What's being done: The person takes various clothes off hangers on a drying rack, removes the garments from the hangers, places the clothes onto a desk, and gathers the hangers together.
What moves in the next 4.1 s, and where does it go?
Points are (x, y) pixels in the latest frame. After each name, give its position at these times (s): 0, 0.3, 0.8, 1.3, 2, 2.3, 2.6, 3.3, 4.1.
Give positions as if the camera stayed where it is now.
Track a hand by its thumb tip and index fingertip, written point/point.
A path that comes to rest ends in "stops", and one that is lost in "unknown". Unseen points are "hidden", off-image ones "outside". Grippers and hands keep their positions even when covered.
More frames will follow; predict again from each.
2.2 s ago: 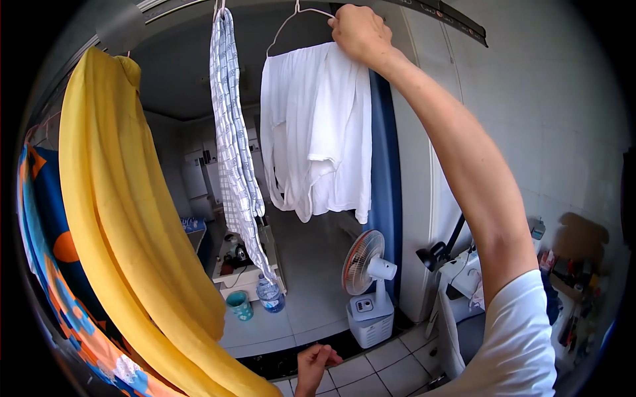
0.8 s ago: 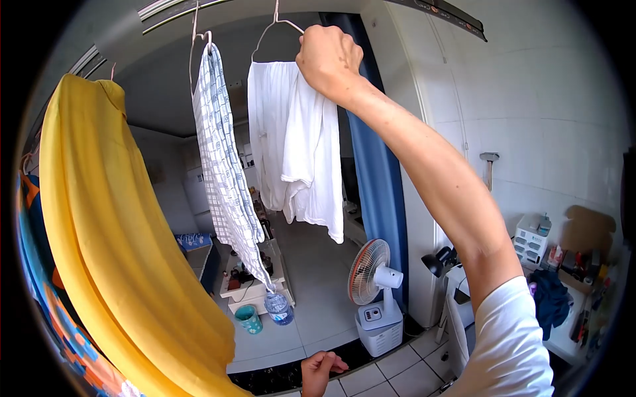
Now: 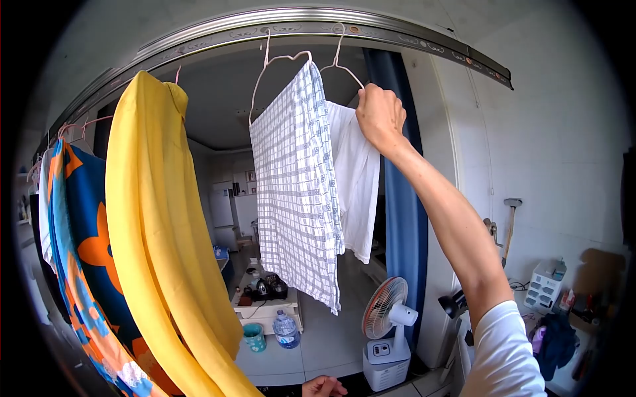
white garment: (354, 179) (352, 177) (354, 171) (370, 211) (509, 317) (521, 313) (522, 316) (489, 331) (483, 337)
pale pink wire hanger: (337, 85) (345, 87) (345, 79) (373, 113) (472, 302) (482, 317) (489, 310) (472, 318) (452, 334)
left hand: (333, 378)/(341, 386) (338, 379)/(345, 386) (338, 376)/(344, 383) (344, 379)/(351, 386) (456, 345)/(453, 340) (487, 320)/(485, 313) (497, 312)/(500, 315) (466, 320)/(475, 318) (444, 340)/(451, 342)
right hand: (365, 96)/(367, 101) (369, 98)/(373, 110) (367, 93)/(370, 102) (414, 126)/(417, 142) (509, 307)/(510, 312) (513, 326)/(514, 328) (505, 334)/(508, 329) (469, 366)/(468, 360) (475, 347)/(472, 351)

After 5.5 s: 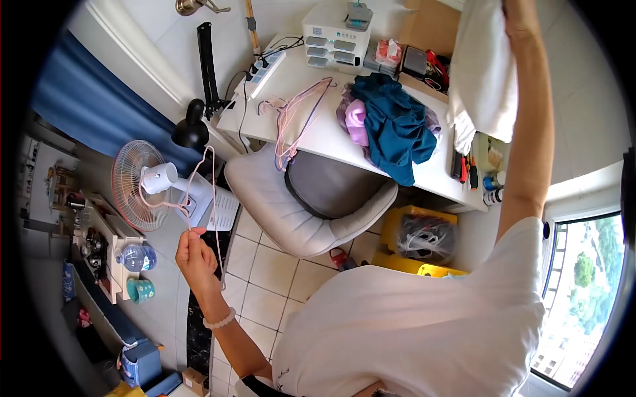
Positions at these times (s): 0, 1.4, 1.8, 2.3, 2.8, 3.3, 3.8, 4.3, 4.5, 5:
white garment: (483, 74) (389, 111) stops
pale pink wire hanger: (199, 211) (228, 157) (242, 158) (295, 111) (301, 116) hidden hidden hidden hidden hidden
left hand: (190, 232)/(202, 232) (237, 163)/(245, 159) (244, 159)/(253, 156) (248, 205)/(256, 202) (248, 238)/(254, 236) (248, 244)/(253, 241) (244, 256)/(249, 253) unknown
right hand: outside (283, 233)/(281, 201) (294, 182)/(288, 177) (333, 78)/(329, 81) (328, 84)/(330, 87) (277, 110)/(285, 92) (278, 103)/(278, 100) (281, 108)/(277, 99) (273, 110)/(265, 95) (267, 105)/(262, 104)

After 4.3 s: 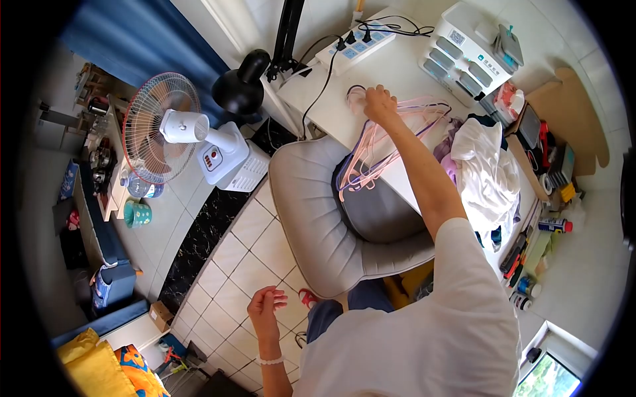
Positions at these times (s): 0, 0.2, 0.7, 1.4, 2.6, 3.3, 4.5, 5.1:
bunch of pink and purple hangers: (386, 139) (386, 139) (380, 141) (360, 135) stops
right hand: (371, 107)/(370, 92) (361, 105)/(358, 81) (354, 94)/(348, 89) (372, 102)/(369, 87) unknown

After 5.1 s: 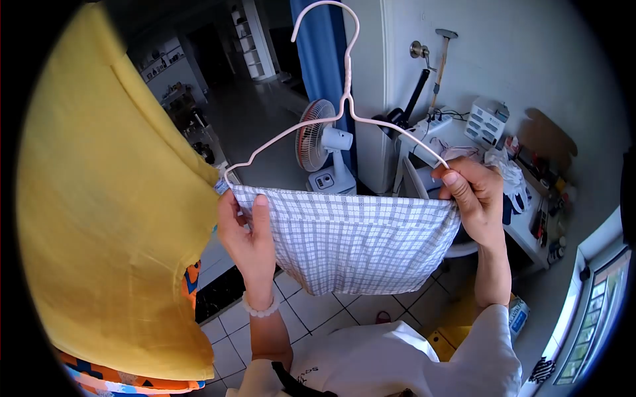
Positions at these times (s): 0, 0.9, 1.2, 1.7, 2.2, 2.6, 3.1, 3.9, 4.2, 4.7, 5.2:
grey and white checked cloth: (348, 238) (350, 200) (314, 209) (388, 156) (543, 109) (536, 150) (511, 182) stops
pale pink wire hanger: (343, 154) (371, 83) (372, 129) (482, 180) (587, 164) (600, 162) (480, 129) (442, 152) (440, 155) hidden hidden
left hand: (259, 199)/(238, 185) (291, 123)/(297, 108) (263, 160)/(278, 122) (356, 82)/(363, 68) (556, 89)/(554, 88) (524, 113)/(525, 114) (448, 163)/(447, 171) (369, 234)/(370, 239) (363, 240)/(363, 243) (323, 254)/(322, 256) (180, 276)/(184, 269)
right hand: (447, 171)/(440, 177) (477, 116)/(467, 128) (449, 168)/(447, 187) (513, 217)/(506, 222) (600, 202)/(593, 203) (604, 194)/(599, 193) (509, 141)/(506, 144) (463, 144)/(465, 148) (462, 146)/(466, 146) (460, 143)/(463, 142) (301, 147)/(295, 148)

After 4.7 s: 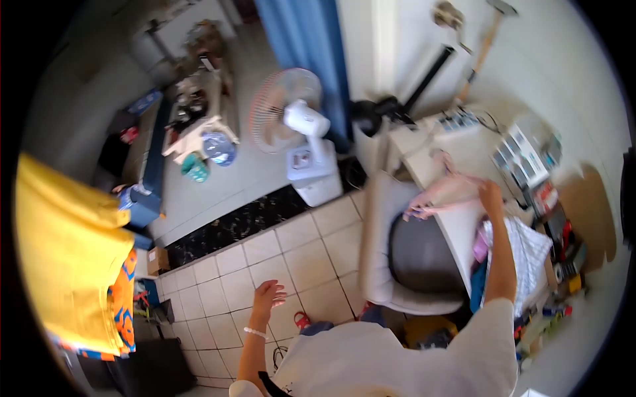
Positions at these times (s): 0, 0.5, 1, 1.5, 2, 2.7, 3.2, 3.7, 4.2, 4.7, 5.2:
yellow shirt: (72, 258) (72, 258) (72, 258) (72, 258) hidden (44, 217) (134, 245) (173, 247) (191, 278) (198, 267) (202, 262)
bright pink wire hanger: hidden hidden hidden hidden hidden hidden (68, 268) (108, 261) (146, 261) (156, 269) (144, 261)
left hand: (275, 285)/(277, 282) (159, 289)/(163, 282) (99, 338)/(97, 332) (84, 341)/(75, 345) (80, 332)/(76, 331) (78, 340)/(74, 329) (79, 298)/(78, 286) (123, 255)/(130, 261) (159, 259)/(163, 266) (160, 267)/(163, 274) (144, 260)/(146, 268)
right hand: (480, 187)/(483, 186) (238, 220)/(234, 217) (89, 262)/(93, 256) unknown

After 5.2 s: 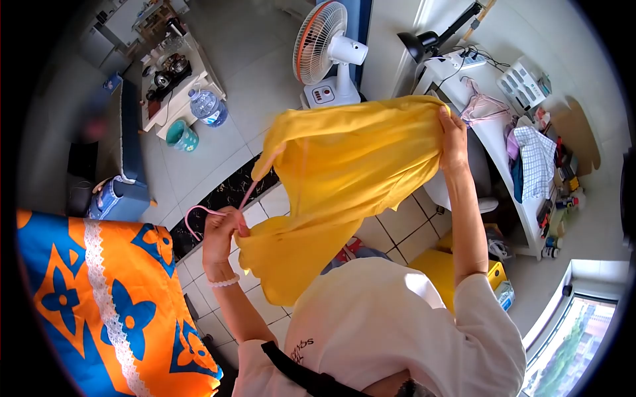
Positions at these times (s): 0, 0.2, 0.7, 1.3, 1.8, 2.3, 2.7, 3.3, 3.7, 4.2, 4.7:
yellow shirt: (338, 179) (344, 183) (379, 213) (566, 210) (556, 177) (549, 159) (545, 149) (534, 142) (548, 128) stops
bright pink wire hanger: (243, 210) (267, 216) (188, 197) (285, 170) (358, 125) (421, 91) (461, 73) (501, 75) (522, 77) (516, 85) (492, 105)
left hand: (233, 213)/(238, 226) (252, 224)/(253, 236) (178, 207)/(194, 216) (255, 173)/(263, 184) unknown
right hand: (442, 105)/(429, 108) (452, 107)/(439, 106) (417, 226)/(419, 219) unknown

